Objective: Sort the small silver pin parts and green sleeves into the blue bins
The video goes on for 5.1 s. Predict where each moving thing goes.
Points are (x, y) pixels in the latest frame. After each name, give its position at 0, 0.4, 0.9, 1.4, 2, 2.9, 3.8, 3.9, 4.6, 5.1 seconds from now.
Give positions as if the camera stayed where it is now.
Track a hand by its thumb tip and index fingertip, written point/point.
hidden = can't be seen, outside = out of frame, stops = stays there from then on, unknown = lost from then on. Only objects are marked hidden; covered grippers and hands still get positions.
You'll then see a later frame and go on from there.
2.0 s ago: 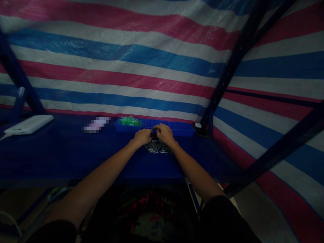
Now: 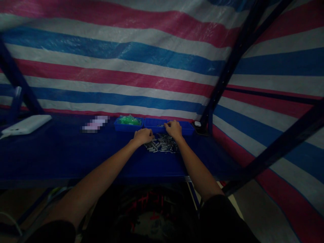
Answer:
left hand: (153, 137)/(152, 137) (147, 137)/(150, 136) (152, 125)/(154, 125) (154, 125)/(155, 124) (157, 139)/(154, 138) (153, 136)/(151, 136) (153, 122)/(154, 128) (154, 123)/(154, 126) (153, 121)/(154, 128) (155, 140)/(155, 137)
right hand: (165, 124)/(166, 125) (161, 122)/(161, 124) (156, 126)/(155, 124) (156, 123)/(156, 125) (157, 122)/(159, 123) (157, 126)/(158, 127) (154, 127)/(154, 126) (154, 125)/(155, 127) (155, 124)/(155, 125) (159, 125)/(159, 124)

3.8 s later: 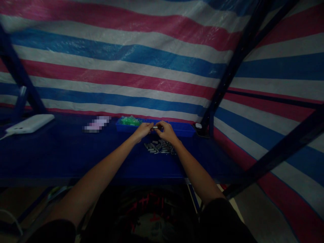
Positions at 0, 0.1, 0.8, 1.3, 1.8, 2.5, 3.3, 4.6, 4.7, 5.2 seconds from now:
small silver metal cylinder: hidden hidden hidden hidden hidden (153, 124) (155, 122) (168, 124) (166, 125) hidden
left hand: (155, 124)/(155, 129) (155, 124)/(156, 127) (155, 122)/(156, 129) (156, 141)/(155, 138) (155, 138)/(155, 138) (154, 124)/(154, 126) (154, 124)/(155, 122) (161, 143)/(158, 135) (159, 142)/(158, 138) (153, 141)/(154, 138)
right hand: (155, 128)/(155, 128) (156, 126)/(156, 128) (156, 125)/(156, 127) (160, 127)/(160, 125) (160, 127)/(160, 126) (156, 125)/(154, 128) (156, 124)/(156, 123) (167, 124)/(167, 125) (166, 124)/(167, 125) (163, 125)/(164, 127)

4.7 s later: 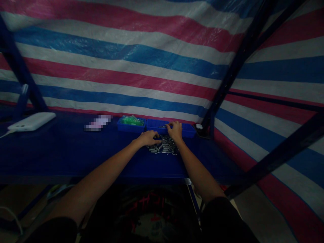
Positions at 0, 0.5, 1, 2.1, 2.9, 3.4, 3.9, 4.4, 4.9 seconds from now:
left hand: (160, 142)/(159, 138) (154, 140)/(155, 138) (156, 141)/(155, 139) (156, 125)/(157, 122) (156, 123)/(156, 121) (156, 118)/(153, 130) (155, 119)/(152, 130) (156, 122)/(158, 121) (156, 121)/(156, 121)
right hand: (167, 125)/(168, 125) (164, 125)/(165, 127) (159, 125)/(159, 129) (159, 122)/(157, 127) (159, 122)/(158, 124) (157, 123)/(158, 128) (156, 125)/(155, 125) (161, 120)/(158, 125) (159, 122)/(157, 125)

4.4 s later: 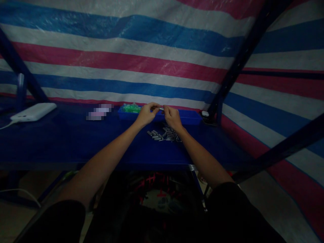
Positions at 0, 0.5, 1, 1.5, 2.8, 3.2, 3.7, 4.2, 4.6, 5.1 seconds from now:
small silver metal cylinder: (161, 109) (160, 107) (160, 108) (172, 113) hidden hidden hidden hidden hidden hidden
small silver metal cylinder: hidden hidden hidden hidden (158, 110) (158, 112) (157, 110) (158, 109) (158, 109) (172, 111)
left hand: (159, 109)/(160, 108) (159, 107)/(159, 108) (158, 108)/(158, 112) (155, 130)/(156, 130) (157, 113)/(158, 110) (156, 111)/(157, 112) (156, 110)/(157, 112) (158, 111)/(159, 109) (157, 107)/(156, 112) (158, 132)/(159, 131)
right hand: (163, 106)/(161, 113) (162, 109)/(160, 112) (162, 110)/(162, 110) (171, 113)/(171, 114) (160, 109)/(159, 115) (157, 112)/(157, 111) (157, 113)/(158, 111) (161, 109)/(160, 115) (159, 111)/(159, 111) (171, 110)/(172, 111)

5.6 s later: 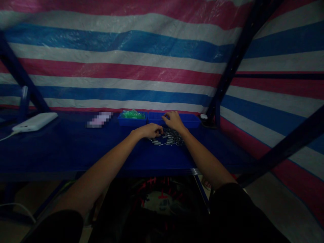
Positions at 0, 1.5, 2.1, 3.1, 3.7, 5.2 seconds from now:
small silver metal cylinder: hidden (159, 111) (170, 112) hidden hidden hidden
left hand: (159, 136)/(163, 135) (157, 112)/(157, 114) (163, 132)/(161, 133) (158, 140)/(161, 130) (155, 139)/(158, 135) (150, 140)/(156, 139)
right hand: (163, 116)/(164, 117) (159, 114)/(158, 111) (169, 112)/(168, 115) (165, 117)/(160, 110) (159, 131)/(154, 129) (155, 135)/(153, 134)

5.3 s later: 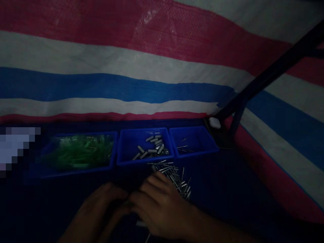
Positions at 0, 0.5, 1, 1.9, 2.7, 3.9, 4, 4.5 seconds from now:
small silver metal cylinder: hidden (132, 193) (126, 200) hidden hidden hidden hidden hidden
small silver metal cylinder: hidden hidden hidden hidden hidden (130, 185) (138, 180) (157, 152)
left hand: (123, 205)/(129, 201) (123, 200)/(126, 192) (127, 211)/(128, 190) (128, 228)/(134, 195) (112, 198)/(120, 190) (130, 191)/(130, 183) (134, 185)/(135, 182) (144, 192)/(142, 182)
right hand: (132, 209)/(131, 200) (131, 203)/(132, 190) (133, 199)/(134, 204) (153, 150)/(154, 144) (140, 165)/(145, 156) (130, 195)/(132, 186) (135, 189)/(136, 181) (163, 155)/(156, 147)

